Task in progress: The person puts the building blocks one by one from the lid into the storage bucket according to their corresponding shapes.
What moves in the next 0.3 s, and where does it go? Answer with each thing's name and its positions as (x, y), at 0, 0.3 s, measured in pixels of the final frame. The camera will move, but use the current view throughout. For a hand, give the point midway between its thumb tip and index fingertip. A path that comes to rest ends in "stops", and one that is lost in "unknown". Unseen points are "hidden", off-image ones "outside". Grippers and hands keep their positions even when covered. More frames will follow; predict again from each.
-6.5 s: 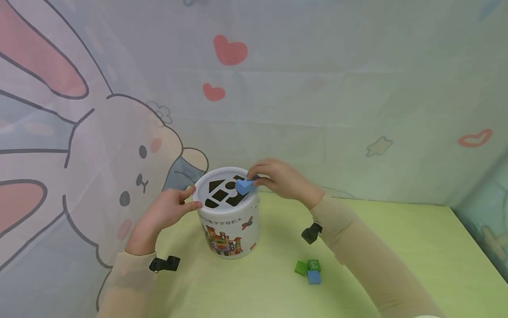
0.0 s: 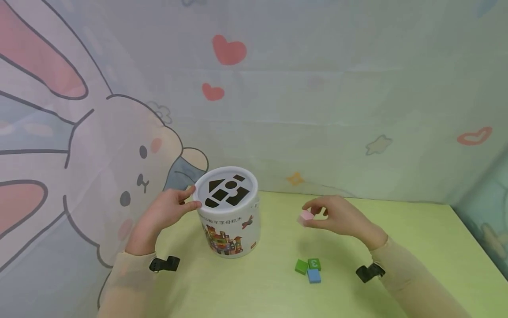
pink cube block: (306, 217) (278, 196)
right hand: (299, 215) (273, 197)

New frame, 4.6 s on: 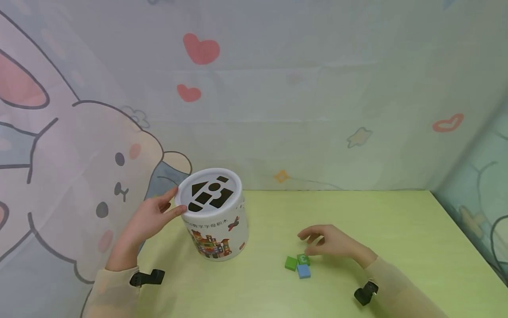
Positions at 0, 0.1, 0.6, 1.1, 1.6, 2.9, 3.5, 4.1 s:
green square tile with white print: (303, 259) (303, 259) (303, 259) (304, 259) (307, 255) (305, 241) (283, 202) (250, 173)
right hand: (296, 239) (299, 243) (302, 252) (302, 253) (303, 247) (302, 234) (280, 199) (250, 172)

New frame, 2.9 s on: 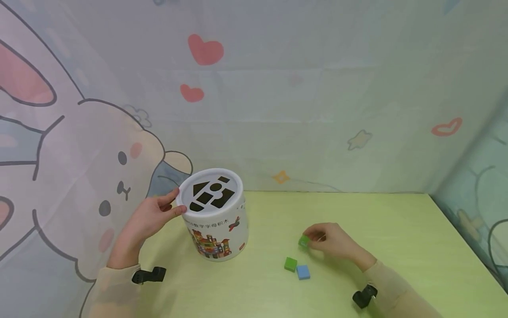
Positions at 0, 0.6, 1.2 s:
green square tile with white print: (304, 242) (283, 203) (251, 174)
right hand: (301, 235) (280, 200) (251, 173)

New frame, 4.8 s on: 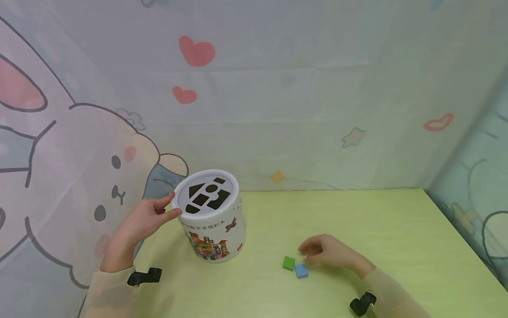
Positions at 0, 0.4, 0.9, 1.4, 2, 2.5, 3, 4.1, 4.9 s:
blue square tile: (301, 270) (301, 270) (301, 270) (304, 267) (307, 268) (310, 267) (312, 266) (270, 194) (231, 174)
right hand: (296, 249) (297, 258) (297, 262) (298, 261) (300, 262) (303, 259) (306, 257) (267, 192) (231, 173)

